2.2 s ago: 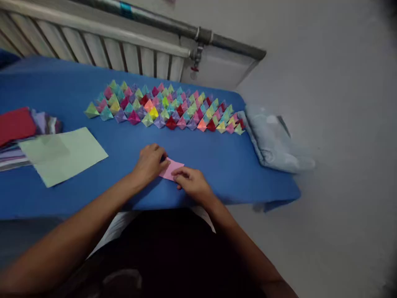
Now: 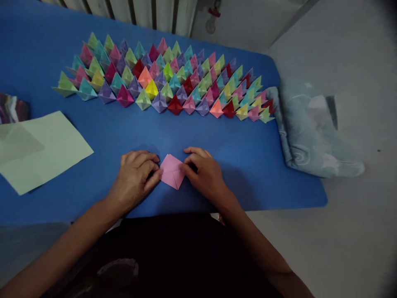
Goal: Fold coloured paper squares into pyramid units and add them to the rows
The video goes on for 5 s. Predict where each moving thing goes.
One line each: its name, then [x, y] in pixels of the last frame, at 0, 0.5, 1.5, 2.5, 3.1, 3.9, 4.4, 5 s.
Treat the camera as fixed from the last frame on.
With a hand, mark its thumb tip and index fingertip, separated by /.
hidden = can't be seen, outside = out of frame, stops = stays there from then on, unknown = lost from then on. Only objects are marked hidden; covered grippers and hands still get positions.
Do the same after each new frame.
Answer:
left hand: [161, 169]/[158, 172] [162, 170]/[172, 165] [164, 185]/[166, 177] [162, 176]/[164, 177] [162, 176]/[164, 176] [161, 173]/[162, 174] [160, 169]/[157, 172] [161, 168]/[173, 166]
right hand: [182, 163]/[184, 169] [180, 162]/[185, 166] [174, 182]/[172, 183] [179, 180]/[174, 180] [180, 171]/[173, 170] [171, 169]/[170, 171] [173, 165]/[174, 171] [172, 165]/[174, 171]

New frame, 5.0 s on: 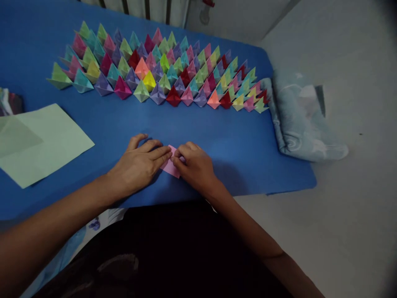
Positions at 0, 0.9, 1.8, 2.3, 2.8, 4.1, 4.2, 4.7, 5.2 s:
pink origami paper: [171, 161] [172, 157] [174, 164] [173, 168] [174, 171] [176, 165] stops
left hand: [163, 158]/[175, 156] [165, 158]/[164, 150] [172, 160]/[165, 165] [166, 167]/[167, 171] [164, 178]/[169, 175] [169, 167]/[172, 167] [171, 171]/[178, 170] [166, 172]/[177, 168] [165, 171]/[176, 163]
right hand: [174, 155]/[176, 161] [197, 165]/[197, 161] [169, 163]/[166, 162] [177, 161]/[174, 165] [184, 175]/[179, 173] [184, 166]/[187, 171] [184, 165]/[187, 171] [179, 181]/[172, 176] [178, 181]/[172, 171]

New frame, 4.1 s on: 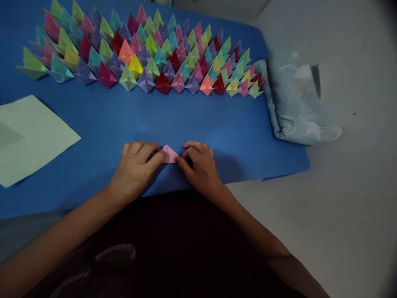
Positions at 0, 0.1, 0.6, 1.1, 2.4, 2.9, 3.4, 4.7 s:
left hand: [161, 157]/[165, 157] [164, 161]/[171, 160] [159, 163]/[170, 158] [157, 161]/[169, 154] [141, 174]/[149, 158] [149, 167]/[149, 160] [155, 161]/[156, 155] [156, 158]/[151, 162]
right hand: [178, 156]/[181, 161] [177, 155]/[181, 161] [172, 171]/[165, 167] [172, 171]/[165, 162] [172, 172]/[165, 163] [172, 172]/[165, 161] [172, 172]/[167, 163] [173, 172]/[164, 164]

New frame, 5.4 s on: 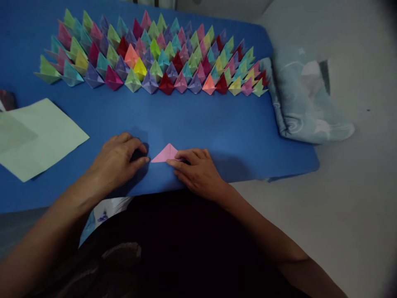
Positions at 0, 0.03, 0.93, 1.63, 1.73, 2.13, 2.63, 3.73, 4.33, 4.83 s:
pink origami paper: [167, 154] [167, 154] [174, 154] [174, 154] [174, 154] [174, 154] [174, 154] [176, 152] [177, 149] [175, 144]
left hand: [149, 156]/[148, 153] [148, 154]/[150, 151] [170, 156]/[175, 151] [169, 161]/[170, 158] [169, 159]/[170, 157] [169, 157]/[170, 154] [171, 156]/[171, 153] [173, 157]/[170, 154] [171, 154]/[170, 150] [165, 146]/[165, 149]
right hand: [176, 170]/[168, 162] [176, 170]/[168, 162] [181, 171]/[174, 162] [188, 157]/[178, 145] [187, 156]/[177, 144] [187, 155]/[177, 142] [184, 156]/[177, 143] [178, 155]/[177, 138] [178, 151]/[173, 135] [176, 145]/[175, 124]

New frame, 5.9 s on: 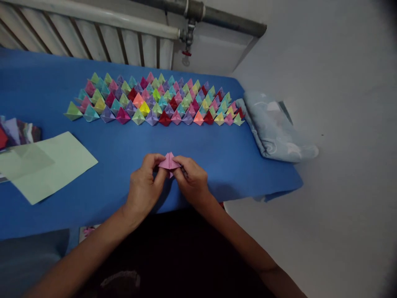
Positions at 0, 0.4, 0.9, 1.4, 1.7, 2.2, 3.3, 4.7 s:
pink origami paper: [169, 163] [170, 165] [165, 167] [163, 174] [162, 173] [161, 171] [164, 175] [162, 180]
left hand: [165, 164]/[166, 160] [164, 166]/[166, 164] [166, 165]/[159, 157] [165, 163]/[165, 166] [164, 162]/[163, 167] [162, 159]/[160, 164] [163, 166]/[166, 160] [158, 177]/[165, 171]
right hand: [175, 167]/[168, 160] [178, 165]/[170, 164] [174, 166]/[170, 168] [168, 168]/[169, 163] [165, 172]/[168, 163] [164, 178]/[167, 159] [166, 182]/[162, 178] [168, 181]/[162, 176]

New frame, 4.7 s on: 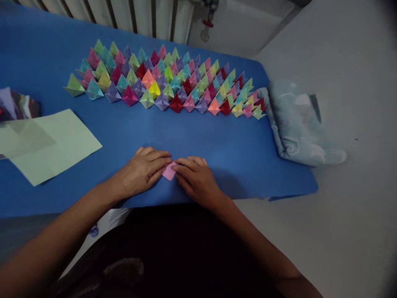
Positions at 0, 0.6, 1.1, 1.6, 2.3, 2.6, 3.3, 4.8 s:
left hand: [166, 168]/[173, 163] [164, 170]/[173, 166] [161, 175]/[171, 167] [163, 176]/[171, 168] [165, 174]/[169, 168] [165, 172]/[170, 168] [165, 170]/[173, 161] [163, 162]/[169, 161]
right hand: [176, 174]/[169, 168] [180, 175]/[169, 166] [176, 177]/[170, 171] [175, 175]/[172, 172] [176, 171]/[172, 169] [177, 169]/[173, 168] [176, 168]/[173, 167] [174, 160]/[177, 166]

